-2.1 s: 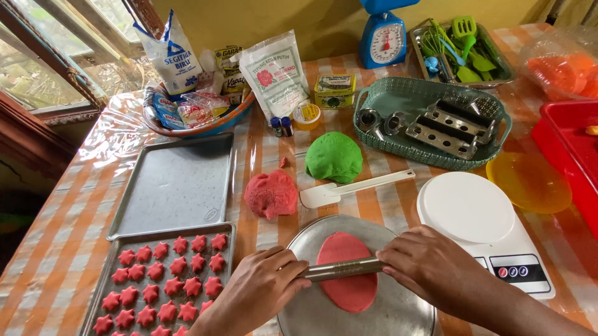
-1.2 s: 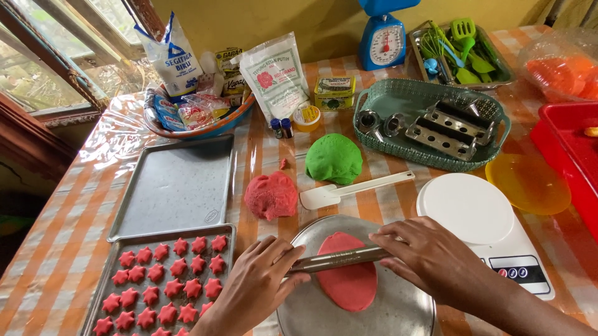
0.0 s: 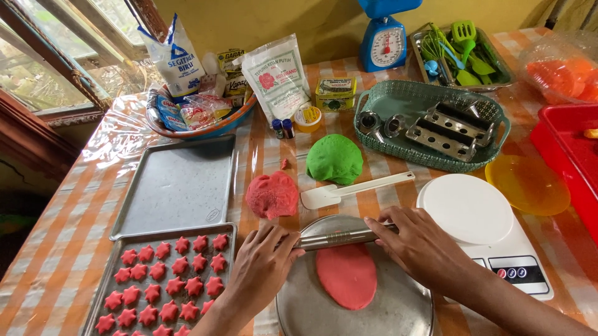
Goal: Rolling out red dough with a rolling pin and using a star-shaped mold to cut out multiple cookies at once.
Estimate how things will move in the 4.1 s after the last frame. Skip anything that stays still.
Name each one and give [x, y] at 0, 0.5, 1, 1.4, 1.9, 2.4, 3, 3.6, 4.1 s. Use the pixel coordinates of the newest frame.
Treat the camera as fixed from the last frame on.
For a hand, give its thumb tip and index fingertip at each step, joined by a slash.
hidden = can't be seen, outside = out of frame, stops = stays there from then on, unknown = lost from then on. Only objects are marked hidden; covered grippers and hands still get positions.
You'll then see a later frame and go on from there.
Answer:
metal rolling pin: [338, 238] [337, 233] [347, 299] [347, 294] [345, 290] [345, 285] [345, 280] [344, 273] [342, 263]
left hand: [303, 250]/[298, 240] [297, 249]/[297, 226] [312, 319]/[293, 306] [310, 309]/[299, 301] [315, 303]/[305, 294] [315, 303]/[304, 292] [310, 301]/[307, 286] [313, 301]/[308, 263] [307, 278]/[306, 261]
right hand: [382, 242]/[367, 219] [409, 236]/[370, 217] [407, 301]/[395, 294] [397, 298]/[387, 280] [391, 300]/[390, 287] [393, 296]/[394, 285] [396, 289]/[393, 278] [392, 284]/[373, 253] [385, 264]/[380, 259]

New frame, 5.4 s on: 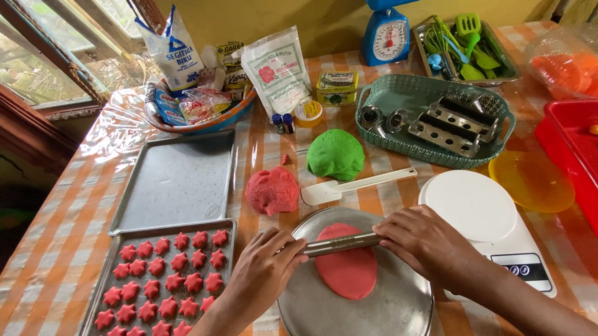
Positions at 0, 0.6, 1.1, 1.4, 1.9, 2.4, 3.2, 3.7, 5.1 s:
metal rolling pin: [339, 244] [338, 238] [340, 243] [336, 235] [335, 227] [341, 258] [346, 270] [350, 279] [349, 292]
left hand: [305, 258]/[305, 242] [304, 254]/[303, 237] [302, 258]/[300, 249] [300, 249]/[301, 234] [299, 245]/[298, 222] [307, 278]/[303, 259] [315, 289]/[312, 274] [319, 291]/[314, 283] [329, 310]/[325, 285]
right hand: [379, 245]/[374, 236] [379, 240]/[372, 227] [390, 249]/[378, 236] [388, 236]/[371, 219] [403, 225]/[367, 205] [403, 254]/[378, 248] [391, 270]/[377, 259] [389, 279]/[379, 272] [394, 298]/[382, 287]

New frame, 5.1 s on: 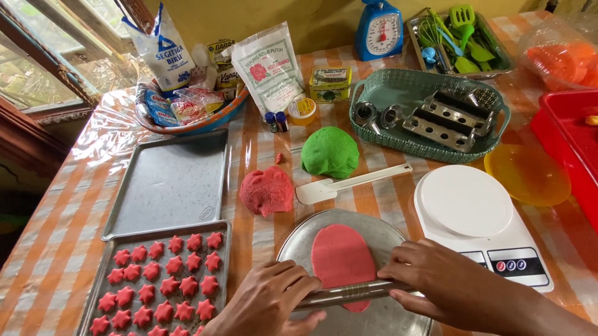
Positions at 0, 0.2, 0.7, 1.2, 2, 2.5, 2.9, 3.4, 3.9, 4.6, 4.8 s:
metal rolling pin: [347, 293] [347, 294] [348, 285] [345, 276] [343, 268] [340, 257] [342, 253] [341, 249] [335, 242] [333, 235] [335, 234]
left hand: [326, 312]/[321, 287] [327, 314]/[311, 298] [325, 311]/[310, 288] [320, 291]/[310, 277] [313, 292]/[307, 272] [308, 272]/[306, 257] [307, 269]/[306, 257] [306, 269]/[303, 257] [301, 256]/[300, 240] [300, 248]/[300, 234] [306, 262]/[299, 236]
right hand: [391, 298]/[379, 286] [394, 304]/[386, 287] [390, 301]/[376, 272] [384, 280]/[375, 268] [387, 275]/[384, 262] [380, 255]/[368, 241] [377, 258]/[371, 243] [378, 254]/[369, 241] [379, 244]/[365, 227] [371, 234]/[364, 224] [375, 239]/[361, 212]

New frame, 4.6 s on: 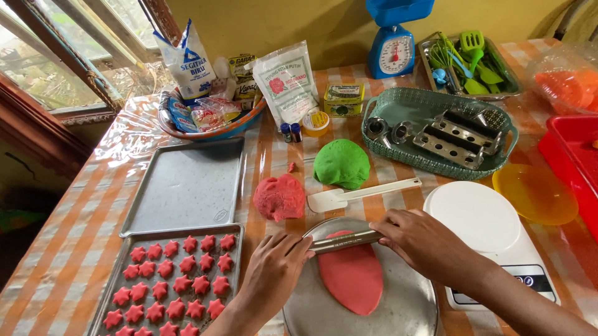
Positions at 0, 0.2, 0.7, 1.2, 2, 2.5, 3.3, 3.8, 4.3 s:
metal rolling pin: [343, 242] [344, 241] [339, 231] [338, 227] [349, 268] [349, 270] [354, 285] [351, 292] [355, 297]
left hand: [311, 252]/[312, 238] [317, 266]/[311, 241] [301, 246]/[305, 224] [297, 244]/[302, 228] [312, 287]/[305, 276] [316, 287]/[313, 275] [316, 302]/[315, 291] [321, 307]/[321, 293] [327, 309]/[331, 293]
right hand: [380, 243]/[372, 233] [383, 248]/[370, 221] [391, 231]/[364, 211] [394, 226]/[369, 218] [398, 268]/[379, 256] [390, 269]/[381, 263] [394, 292]/[395, 285] [393, 295]/[381, 288] [393, 298]/[378, 286]

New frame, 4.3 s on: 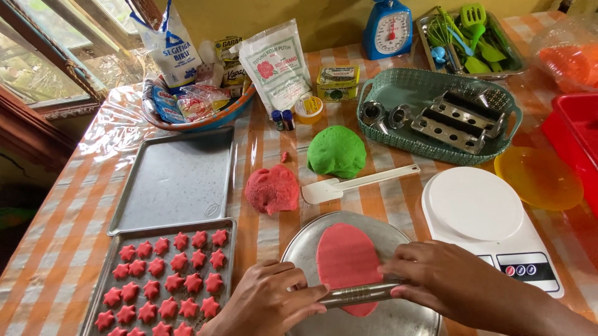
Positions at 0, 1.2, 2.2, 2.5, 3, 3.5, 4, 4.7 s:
metal rolling pin: [353, 294] [356, 294] [350, 271] [349, 270] [349, 261] [347, 252] [343, 243] [340, 237]
left hand: [324, 308]/[328, 292] [325, 316]/[316, 291] [320, 283]/[315, 270] [321, 287]/[312, 275] [317, 280]/[307, 270] [319, 276]/[309, 256] [307, 257]/[307, 239] [304, 255]/[304, 235]
right hand: [393, 294]/[377, 281] [399, 313]/[388, 282] [390, 276]/[381, 262] [392, 279]/[397, 268] [393, 270]/[390, 259] [389, 262]/[376, 233] [385, 249]/[371, 225] [394, 240]/[379, 232]

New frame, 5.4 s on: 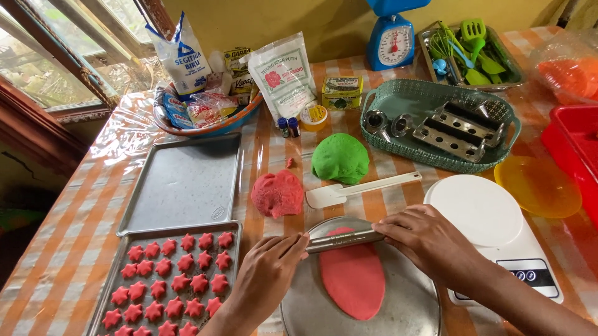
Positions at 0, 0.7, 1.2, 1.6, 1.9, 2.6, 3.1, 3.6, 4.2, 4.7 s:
metal rolling pin: [342, 241] [343, 248] [342, 243] [343, 244] [346, 249] [346, 259] [347, 263] [349, 269] [351, 280] [351, 290]
left hand: [301, 255]/[309, 235] [307, 264]/[313, 243] [312, 255]/[309, 232] [300, 259]/[311, 243] [305, 267]/[311, 255] [306, 278]/[314, 264] [315, 278]/[312, 265] [313, 280]/[315, 269] [319, 292]/[314, 284] [326, 301]/[318, 290]
right hand: [389, 240]/[373, 230] [384, 254]/[372, 241] [382, 249]/[372, 233] [388, 248]/[379, 236] [392, 252]/[388, 247] [391, 258]/[384, 255] [383, 266]/[379, 257] [387, 269]/[377, 258] [389, 284]/[384, 274] [392, 289]/[379, 278]

